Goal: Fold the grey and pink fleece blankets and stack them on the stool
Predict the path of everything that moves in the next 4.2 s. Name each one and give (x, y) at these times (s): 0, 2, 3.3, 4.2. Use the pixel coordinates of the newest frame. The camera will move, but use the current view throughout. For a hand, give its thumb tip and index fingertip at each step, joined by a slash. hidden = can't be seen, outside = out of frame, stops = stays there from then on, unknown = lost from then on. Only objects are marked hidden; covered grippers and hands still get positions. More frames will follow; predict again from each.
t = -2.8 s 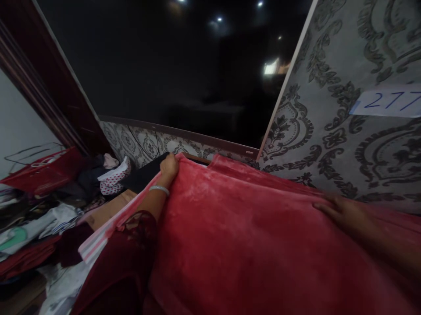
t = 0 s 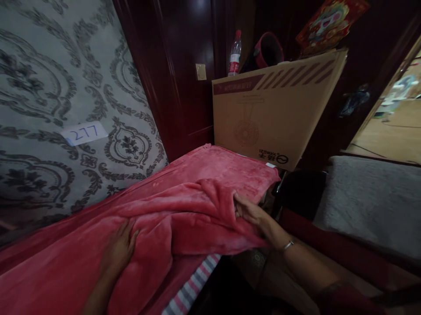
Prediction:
pink fleece blanket: (95, 258) (112, 252) (101, 252) (89, 293)
left hand: (136, 230)/(134, 221) (207, 194)/(193, 173) unknown
right hand: (234, 192)/(226, 197) (210, 168)/(207, 167) (251, 186)/(254, 190) (236, 203)/(236, 188)

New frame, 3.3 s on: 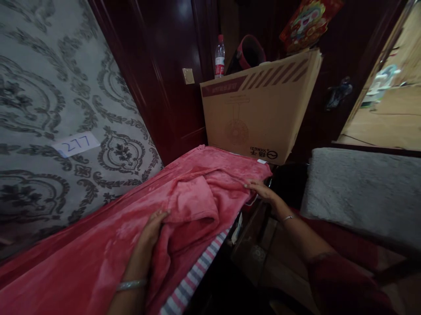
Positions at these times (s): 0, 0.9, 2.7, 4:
pink fleece blanket: (99, 258) (87, 295) (137, 213) (156, 201)
right hand: (242, 183)/(245, 187) (226, 201)/(226, 186) (252, 183)/(249, 177) (248, 161)/(247, 161)

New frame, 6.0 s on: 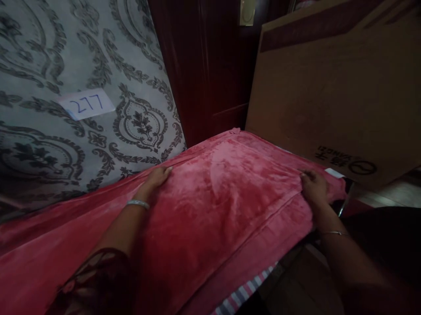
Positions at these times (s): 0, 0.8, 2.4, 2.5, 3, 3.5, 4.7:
pink fleece blanket: (141, 254) (145, 215) (128, 232) (132, 229) (133, 234) (132, 234) (149, 216)
left hand: (171, 169)/(168, 175) (218, 181)/(218, 168) (226, 245)/(231, 221) (227, 246)/(232, 222) (242, 205)/(242, 190) (204, 170)/(199, 163) (236, 149)/(232, 144)
right hand: (300, 174)/(297, 171) (302, 171)/(298, 168) (294, 165)/(292, 166) (284, 166)/(288, 160) (270, 178)/(279, 169) (271, 180)/(279, 170) (269, 176)/(265, 169)

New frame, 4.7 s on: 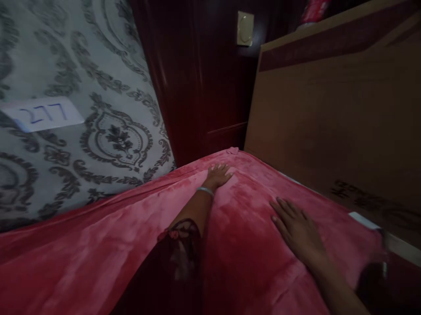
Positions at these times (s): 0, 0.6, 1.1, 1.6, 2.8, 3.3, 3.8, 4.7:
pink fleece blanket: (105, 267) outside outside outside outside outside outside outside
left hand: (233, 173)/(230, 166) (140, 213)/(143, 206) (106, 222)/(104, 223) (13, 273)/(19, 264) (19, 255)/(30, 254) (46, 252)/(51, 248) (47, 251)/(55, 246) outside

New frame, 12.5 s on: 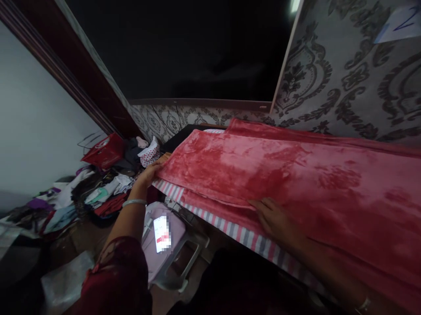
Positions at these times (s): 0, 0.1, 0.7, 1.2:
right hand: (260, 210)/(245, 201) (259, 210)/(245, 201) (259, 210)/(244, 204) (248, 212)/(240, 208)

